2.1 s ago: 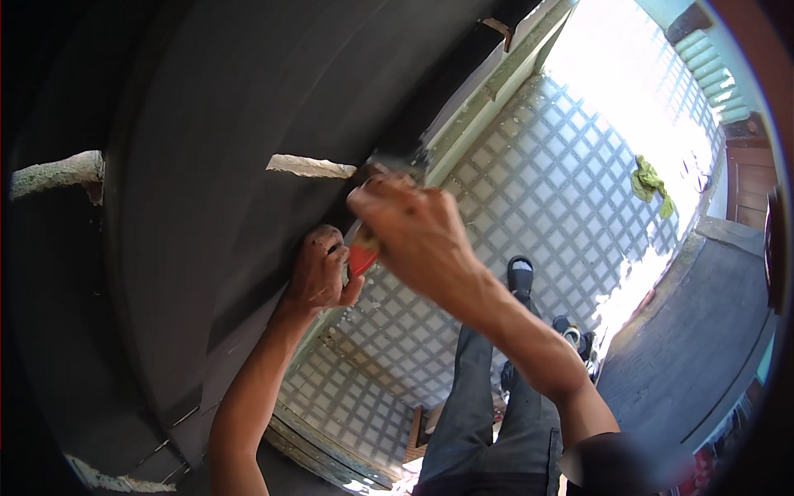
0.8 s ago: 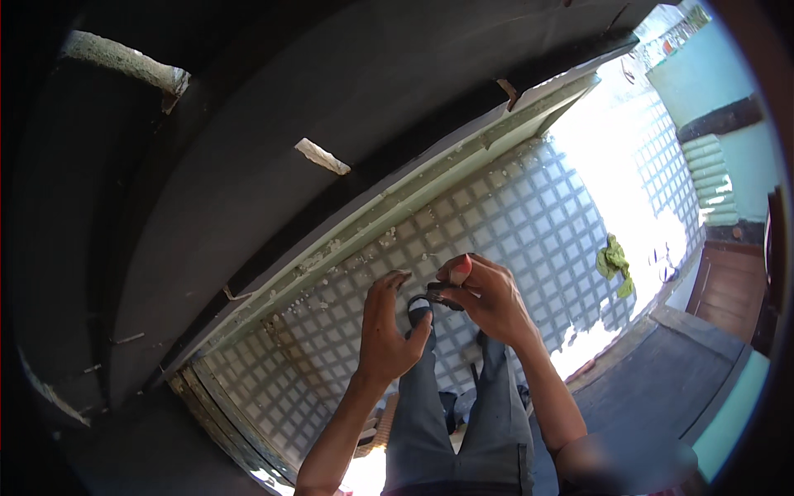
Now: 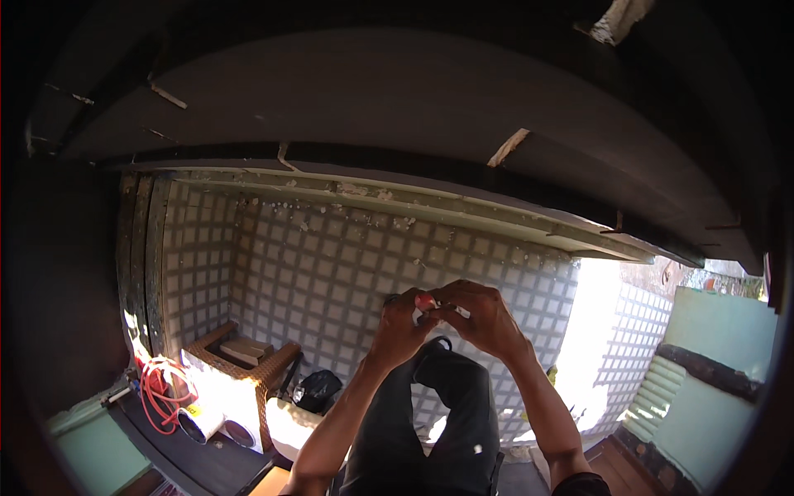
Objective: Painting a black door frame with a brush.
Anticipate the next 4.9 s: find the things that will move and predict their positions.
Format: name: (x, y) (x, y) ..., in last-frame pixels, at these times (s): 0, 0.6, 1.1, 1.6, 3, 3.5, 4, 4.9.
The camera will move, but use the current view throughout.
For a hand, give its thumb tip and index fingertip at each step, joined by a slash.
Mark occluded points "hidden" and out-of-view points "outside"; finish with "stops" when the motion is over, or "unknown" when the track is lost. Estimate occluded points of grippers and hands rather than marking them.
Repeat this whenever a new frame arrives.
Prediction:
paintbrush with red-tipped wooden handle: (429, 305) (267, 205) (323, 161) (352, 173) (495, 192) (321, 160) (355, 180) (398, 163)
left hand: (441, 319)/(433, 307) (281, 198)/(270, 200) (324, 176)/(319, 164) (358, 179)/(352, 175) (486, 198)/(479, 189) (337, 154)/(320, 157) (381, 172)/(371, 172) (417, 174)/(400, 171)
right hand: (441, 316)/(434, 302) (458, 226)/(449, 208) (468, 234)/(450, 216) (467, 230)/(452, 213) (464, 228)/(450, 209) (460, 233)/(446, 215) (456, 238)/(441, 222) (452, 245)/(438, 227)

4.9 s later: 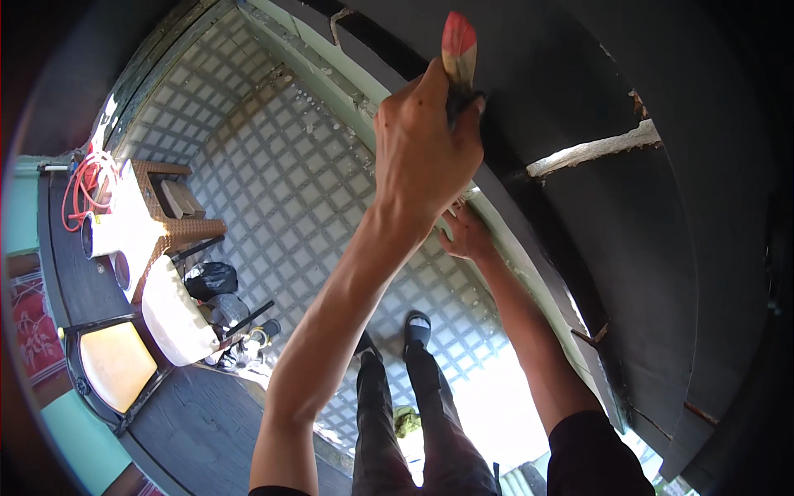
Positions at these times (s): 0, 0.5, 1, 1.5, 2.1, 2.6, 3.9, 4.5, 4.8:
paintbrush with red-tipped wooden handle: (462, 84) (408, 59) (461, 77) (525, 139) (478, 145) (428, 80) outside (373, 31) (432, 104)
left hand: (471, 111)/(457, 92) (435, 79)/(418, 64) (482, 98)/(466, 87) (522, 152)/(511, 132) (474, 152)/(468, 157) (441, 93)/(443, 76) outside (403, 54)/(396, 43) (419, 122)/(412, 110)
right hand: (437, 234)/(437, 209) (440, 235)/(440, 209) (453, 232)/(452, 206) (453, 229)/(455, 198) (463, 222)/(455, 197) (453, 232)/(453, 208) stops

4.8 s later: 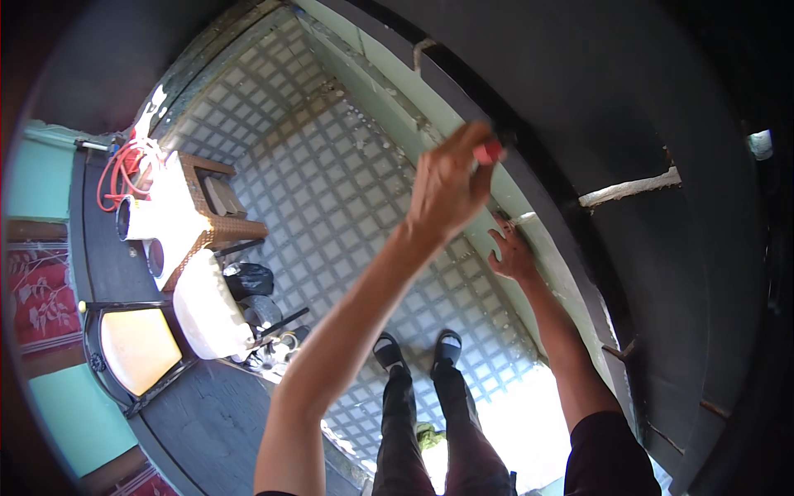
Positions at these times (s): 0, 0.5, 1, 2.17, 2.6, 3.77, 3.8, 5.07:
paintbrush with red-tipped wooden handle: (496, 145) (285, 416) (209, 375) (339, 147) (378, 262) (553, 205) (537, 177) (488, 120)
left hand: (484, 159)/(481, 148) (295, 413)/(284, 412) (227, 376)/(218, 370) (217, 87)/(246, 57) (318, 124)/(353, 108) (414, 159)/(433, 173) stops
right hand: (487, 256)/(486, 233) (402, 368)/(395, 347) (224, 399)/(189, 361) (330, 155)/(343, 150) (363, 259)/(404, 258) (536, 211)/(569, 219) (522, 191)/(559, 195) (485, 141)/(518, 131)

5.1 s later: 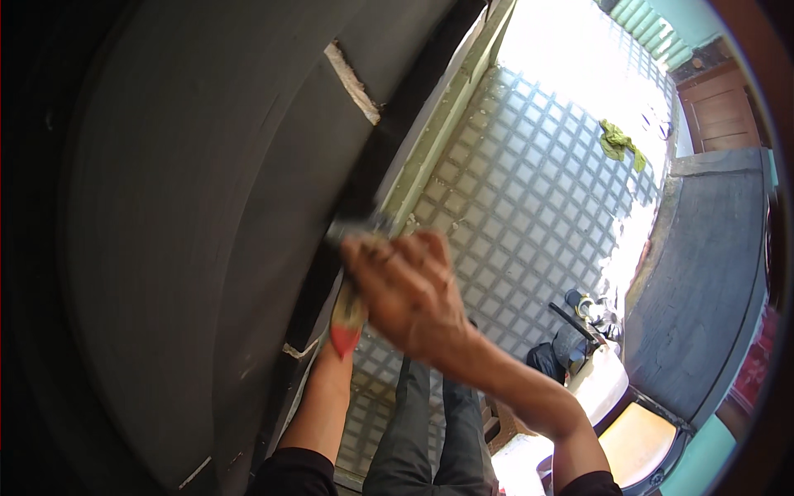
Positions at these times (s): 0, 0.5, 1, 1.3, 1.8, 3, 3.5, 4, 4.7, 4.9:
paintbrush with red-tipped wooden handle: (355, 279) (347, 287) (347, 276) (430, 207) (392, 286) (352, 291) (355, 301) (339, 279) (339, 301) (394, 211)
left hand: (387, 287)/(387, 265) (383, 285)/(383, 263) (386, 287)/(385, 268) (390, 285)/(388, 265) (393, 287)/(392, 266) (396, 315)/(355, 301) (394, 311)/(355, 299) (386, 319)/(348, 309) stops
right hand: (377, 269)/(349, 243) (369, 277)/(348, 243) (367, 266)/(342, 249) (419, 216)/(408, 189) (392, 287)/(374, 260) (349, 293)/(335, 267) (347, 312)/(322, 292) (334, 294)/(329, 271) (331, 312)/(329, 294) (377, 227)/(358, 198)

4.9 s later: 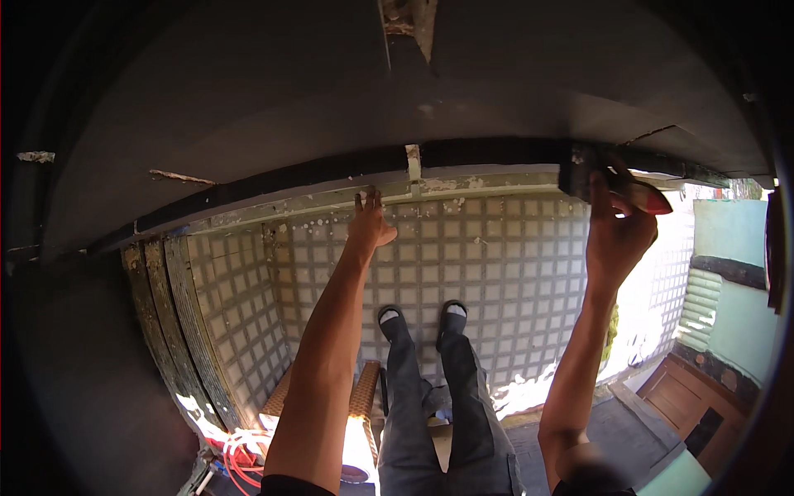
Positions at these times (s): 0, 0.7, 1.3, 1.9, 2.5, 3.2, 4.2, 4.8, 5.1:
paintbrush with red-tipped wooden handle: (613, 184) (597, 189) (532, 185) (613, 174) (693, 181) (690, 183) (637, 180) (651, 184) (466, 191)
left hand: (386, 230)/(375, 192) (385, 230)/(373, 192) (378, 232)/(366, 193) (368, 232)/(359, 192) (361, 236)/(353, 189) (369, 234)/(358, 192) (364, 235)/(352, 192) (371, 233)/(360, 192) (354, 232)/(346, 195)
right hand: (593, 176)/(604, 155) (588, 181)/(588, 166) (514, 181)/(514, 164) (601, 172)/(601, 161) (691, 174)/(694, 166) (687, 175)/(689, 171) (630, 183)/(638, 163) (645, 184)/(649, 171) (495, 198)/(497, 162)

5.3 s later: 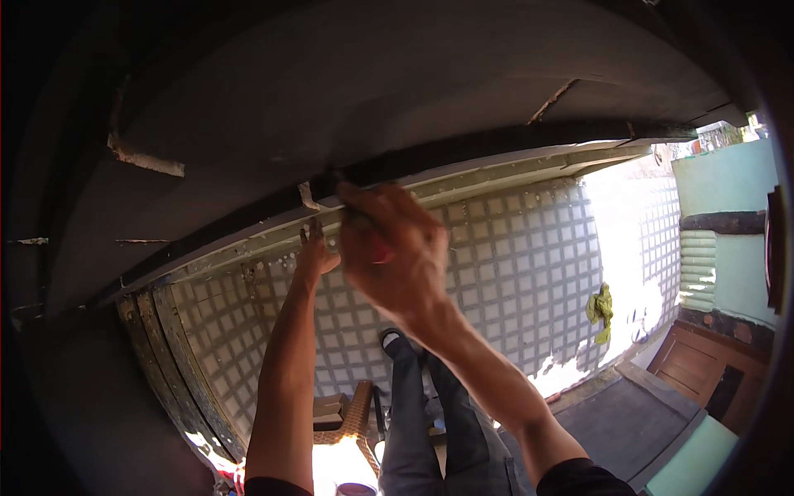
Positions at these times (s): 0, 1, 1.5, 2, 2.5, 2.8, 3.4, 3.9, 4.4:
paintbrush with red-tipped wooden handle: (357, 217) (333, 244) (473, 276) (536, 290) (385, 254) (351, 287) (282, 397) (247, 459) outside
left hand: (333, 259)/(324, 222) (336, 252)/(314, 217) (342, 369)/(335, 350) (379, 480)/(368, 470) (422, 454)/(419, 449) (485, 431)/(483, 424) (490, 425)/(491, 417) (402, 439)/(404, 433) (337, 461)/(339, 456)
right hand: (356, 222)/(353, 185) (339, 246)/(327, 226) (585, 358)/(593, 354) (532, 292)/(537, 284) (385, 261)/(378, 251) (354, 298)/(346, 288) (286, 402)/(274, 396) (251, 461)/(245, 458) outside

